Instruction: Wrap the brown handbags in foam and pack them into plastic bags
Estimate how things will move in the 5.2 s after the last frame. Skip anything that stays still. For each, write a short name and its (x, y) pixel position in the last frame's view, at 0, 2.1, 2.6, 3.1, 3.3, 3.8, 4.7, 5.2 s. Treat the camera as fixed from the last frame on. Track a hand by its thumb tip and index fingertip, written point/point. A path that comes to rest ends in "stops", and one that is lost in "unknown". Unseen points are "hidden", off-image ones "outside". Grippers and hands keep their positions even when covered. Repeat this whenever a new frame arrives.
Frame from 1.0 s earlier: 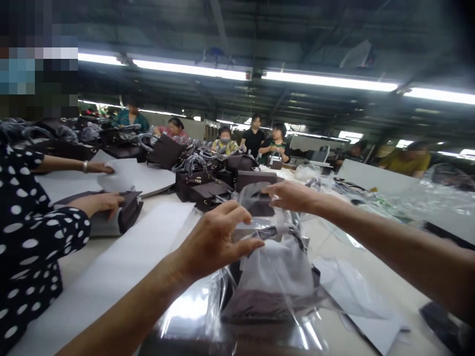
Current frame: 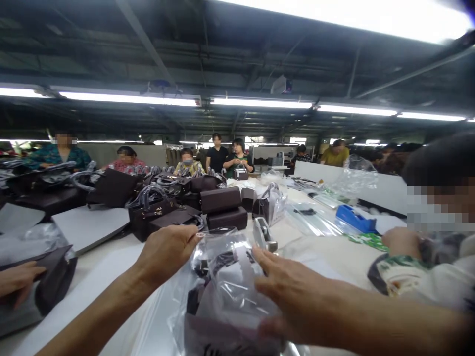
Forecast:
foam-wrapped brown handbag: (230, 302) hidden (291, 223) stops
clear plastic bag: (230, 287) hidden (290, 215) stops

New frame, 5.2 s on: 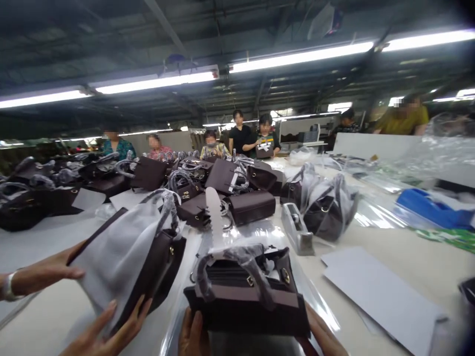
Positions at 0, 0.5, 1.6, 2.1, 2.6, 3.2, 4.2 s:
brown handbag: hidden (256, 284) (117, 210) (106, 244) (93, 255) stops
foam-wrapped brown handbag: (130, 265) (130, 265) (130, 265) (130, 265) (243, 277) (245, 270) (246, 284)

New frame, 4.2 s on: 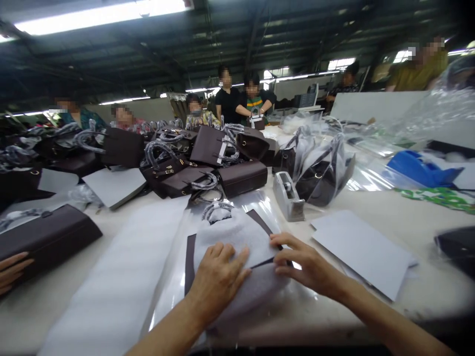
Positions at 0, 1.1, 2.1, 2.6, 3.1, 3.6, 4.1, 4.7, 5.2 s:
foam-wrapped brown handbag: (232, 259) (233, 260) (235, 248) (230, 246) (226, 245) (221, 253) stops
clear tape strip: hidden hidden hidden hidden (299, 209) (271, 264) (261, 270) (268, 280) (266, 277)
left hand: (246, 273)/(247, 252) (259, 283)/(267, 266) (267, 285)/(269, 264) unknown
right hand: (280, 274)/(278, 271) (269, 253)/(267, 258) (274, 247)/(271, 241) (292, 186)/(293, 190) (299, 208)/(304, 212) (275, 259)/(280, 266) (264, 273)/(266, 277) (270, 283)/(282, 279) (273, 278)/(274, 276)

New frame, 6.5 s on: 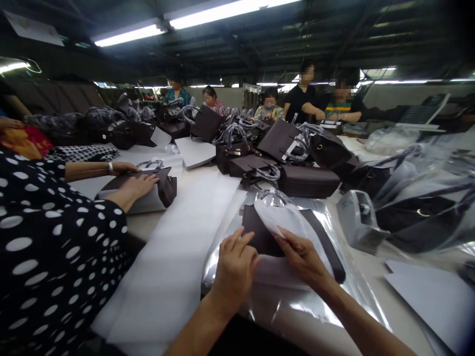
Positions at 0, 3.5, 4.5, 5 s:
foam-wrapped brown handbag: (289, 242) (284, 235) stops
clear tape strip: hidden (386, 255) (262, 278) (262, 290)
right hand: (277, 241)/(268, 228) (382, 245)/(385, 255) (265, 260)/(266, 264) (278, 293)/(282, 292)

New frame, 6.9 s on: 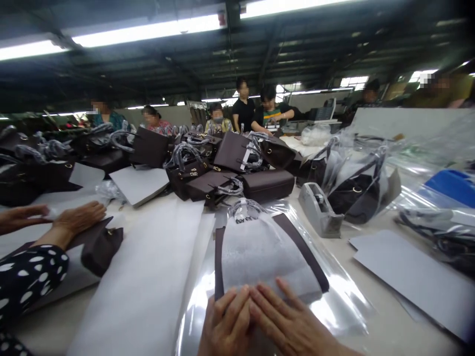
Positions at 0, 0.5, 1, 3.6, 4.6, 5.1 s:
foam-wrapped brown handbag: (266, 259) (263, 264) (277, 289) (282, 286) (283, 291) (284, 301)
right hand: (265, 350)/(249, 316) (259, 209)/(260, 216) (326, 273)/(313, 251) (285, 276)/(262, 270) (306, 277)/(289, 279) (258, 275)/(257, 271)

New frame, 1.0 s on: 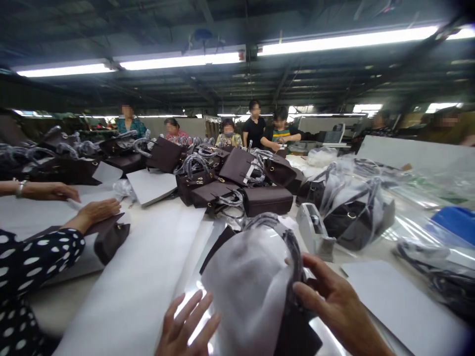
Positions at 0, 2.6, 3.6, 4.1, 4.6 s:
foam-wrapped brown handbag: (256, 292) (258, 288) (260, 294) (259, 301) (255, 303)
right hand: (296, 281)/(292, 263) (262, 279)/(244, 272) (281, 284)/(267, 284) (241, 277)/(241, 274) unknown

